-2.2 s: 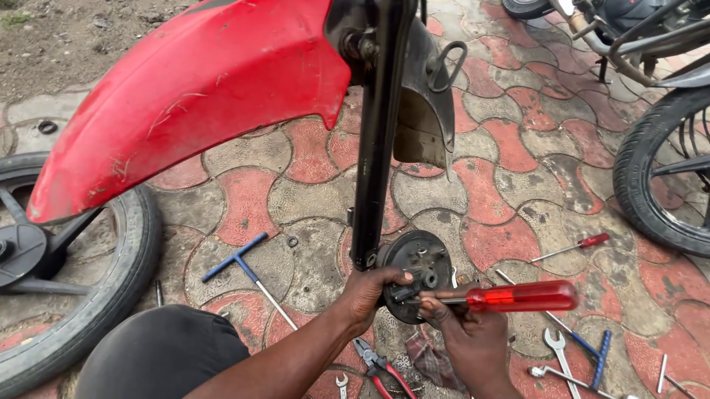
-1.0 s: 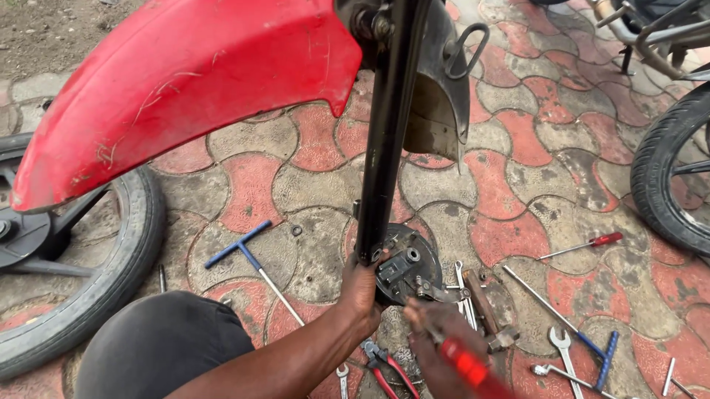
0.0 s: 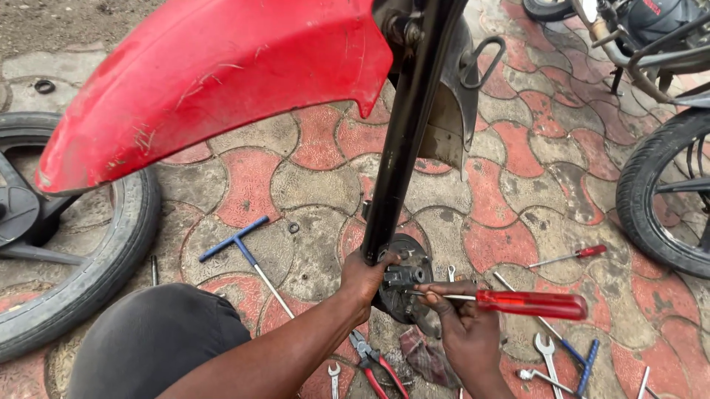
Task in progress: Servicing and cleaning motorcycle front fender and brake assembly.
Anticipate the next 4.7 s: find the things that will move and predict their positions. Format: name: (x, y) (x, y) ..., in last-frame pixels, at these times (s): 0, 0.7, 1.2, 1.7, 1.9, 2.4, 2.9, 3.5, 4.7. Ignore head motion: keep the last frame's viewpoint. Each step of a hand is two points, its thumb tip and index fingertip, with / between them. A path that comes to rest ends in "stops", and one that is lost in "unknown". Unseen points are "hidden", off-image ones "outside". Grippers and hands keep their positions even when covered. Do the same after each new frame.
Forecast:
round drum brake plate: (402, 277) (400, 283) (395, 273) (401, 273) (397, 261) (384, 257) (394, 263) (401, 259) (411, 265)
large red-handled screwdriver: (497, 300) (485, 327) (491, 315) (493, 307) (488, 316) (408, 339) (448, 356) (419, 375) (413, 360)
left hand: (399, 260)/(390, 256) (396, 259)/(390, 261) (387, 252)/(388, 255) (391, 257)/(389, 258) (369, 239)/(375, 244) (359, 240)/(356, 239) (362, 240)/(368, 244) (393, 248)/(381, 242) (409, 246)/(402, 230)
right hand: (431, 298)/(429, 296) (423, 308)/(421, 303) (429, 303)/(435, 286) (428, 306)/(427, 296) (427, 311)/(426, 304) (413, 339)/(410, 304) (448, 315)/(444, 295) (418, 392)/(426, 363) (408, 392)/(418, 348)

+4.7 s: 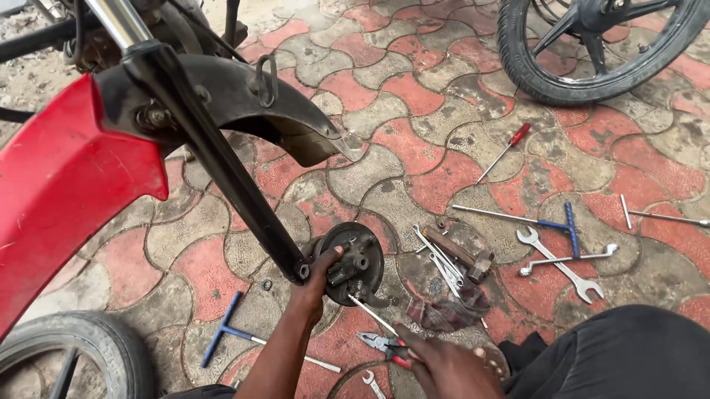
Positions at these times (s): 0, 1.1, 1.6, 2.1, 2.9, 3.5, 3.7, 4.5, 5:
round drum brake plate: (352, 263) (364, 249) (346, 254) (364, 241) (361, 247) (365, 252) (363, 250) (365, 250) (358, 262)
large red-handled screwdriver: (399, 337) (410, 382) (408, 326) (428, 316) (464, 299) (420, 297) (378, 319) (480, 306) (429, 289)
left hand: (336, 250)/(330, 239) (370, 252)/(344, 235) (353, 259)/(334, 251) (371, 254)/(350, 233) (363, 252)/(331, 241) (370, 261)/(338, 246) (371, 261)/(335, 249) (366, 260)/(338, 248) (341, 257)/(334, 253)
right hand: (410, 366)/(398, 325) (401, 353)/(390, 346) (407, 349)/(411, 329) unknown

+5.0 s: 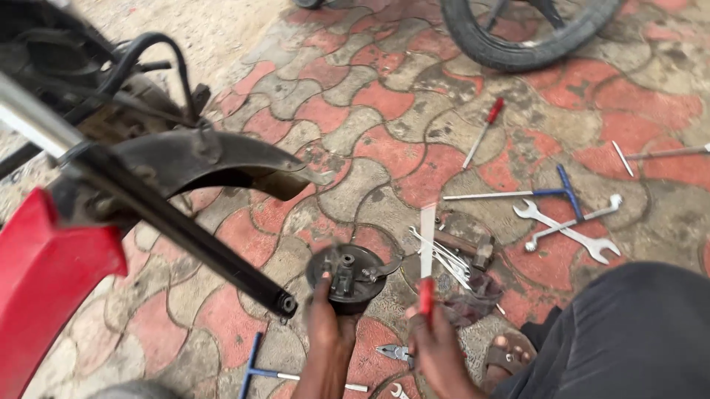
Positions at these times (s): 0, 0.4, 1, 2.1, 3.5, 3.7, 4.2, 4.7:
round drum brake plate: (346, 277) (321, 287) (318, 286) (325, 282) (338, 280) (341, 277) (329, 279) (336, 281)
large red-handled screwdriver: (426, 286) (404, 331) (403, 328) (399, 341) (435, 312) (436, 313) (427, 302) (408, 265)
left hand: (326, 276)/(323, 273) (311, 285)/(298, 293) (312, 289)/(292, 287) (316, 285)/(303, 277) (313, 278)/(312, 268) (324, 277)/(319, 267) (302, 277)/(305, 271) (302, 274)/(313, 272)
right hand: (405, 322)/(405, 323) (424, 358)/(414, 319) (424, 352)/(415, 322) (406, 368)/(398, 355) (464, 328)/(454, 305) (457, 329)/(447, 309) (448, 323)/(427, 290) (441, 284)/(420, 254)

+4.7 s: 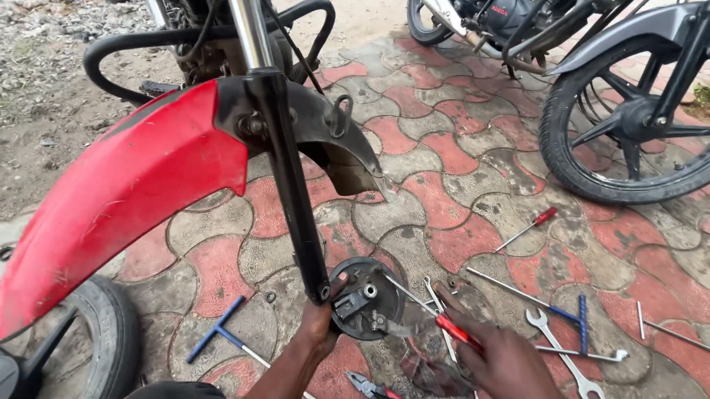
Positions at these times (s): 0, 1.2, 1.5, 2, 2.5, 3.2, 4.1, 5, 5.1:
large red-handled screwdriver: (439, 319) (451, 323) (446, 326) (435, 317) (435, 317) (416, 322) (443, 329) (429, 325) (442, 335)
left hand: (341, 276)/(346, 278) (339, 276)/(351, 279) (340, 274)/(352, 279) (334, 273)/(346, 276) (339, 276)/(353, 282) (342, 281)/(345, 282) (344, 282)/(360, 282) (334, 274)/(354, 275) (334, 275)/(352, 275)
right hand: (466, 354)/(454, 316) (473, 354)/(459, 313) (464, 350)/(450, 312) (459, 346)/(445, 304) (458, 343)/(440, 307) (434, 351)/(427, 323) (467, 358)/(456, 324) (457, 357)/(439, 321) (464, 361)/(445, 326)

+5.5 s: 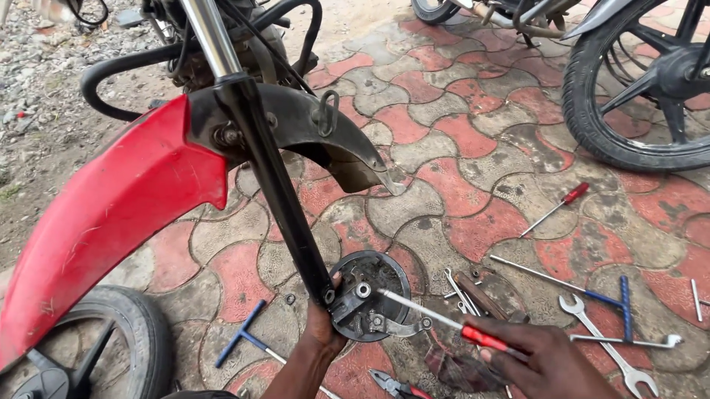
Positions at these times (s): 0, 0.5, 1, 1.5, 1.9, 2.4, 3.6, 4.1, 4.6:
round drum brake plate: (368, 296) (363, 290) (383, 310) (374, 300) (371, 297) (375, 312) (384, 319) (376, 305) (374, 309)
large red-handled screwdriver: (463, 329) (438, 330) (428, 322) (454, 327) (465, 332) (470, 332) (481, 337) (468, 329) (458, 326)
left hand: (337, 276)/(356, 273) (331, 274)/(354, 274) (350, 282)/(368, 278) (341, 278)/(365, 277) (342, 278)/(367, 274) (347, 281)/(374, 281) (358, 288)/(377, 296) (346, 282)/(365, 282) (349, 281)/(372, 286)
right hand: (483, 357)/(467, 318) (460, 358)/(443, 319) (439, 346)/(436, 316) (483, 363)/(461, 320) (489, 362)/(470, 318) (503, 363)/(479, 320) (508, 364)/(487, 328) (491, 358)/(469, 317) (488, 356)/(464, 315)

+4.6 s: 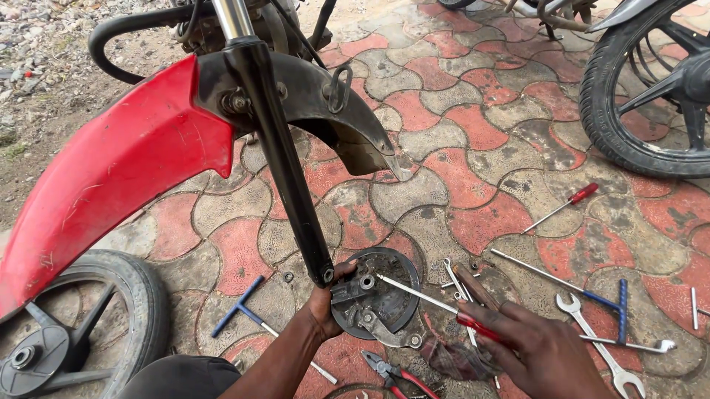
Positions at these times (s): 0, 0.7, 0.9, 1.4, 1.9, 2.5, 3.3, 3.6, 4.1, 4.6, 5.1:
round drum brake plate: (374, 293) (377, 298) (375, 294) (370, 289) (368, 289) (378, 293) (376, 281) stops
large red-handled screwdriver: (458, 315) (455, 325) (450, 330) (479, 273) (409, 343) (450, 299) (425, 320) (419, 324) (409, 317) (404, 330) (453, 294)
left hand: (351, 263)/(374, 270) (381, 280)/(356, 268) (381, 274)/(361, 269) (368, 270)/(359, 281) (380, 301)/(357, 287) (376, 299)/(358, 275) (379, 290)/(369, 274) (376, 287)/(371, 280) (377, 288)/(372, 280) (381, 296)/(364, 270) (360, 286)/(356, 276)
right hand: (485, 346)/(465, 304) (473, 349)/(458, 313) (467, 352)/(458, 324) (471, 309)/(476, 278) (420, 357)/(419, 341) (460, 314)/(475, 300) (434, 338)/(438, 315) (428, 342)/(430, 320) (418, 342)/(422, 316) (398, 347)/(411, 322) (468, 316)/(468, 297)

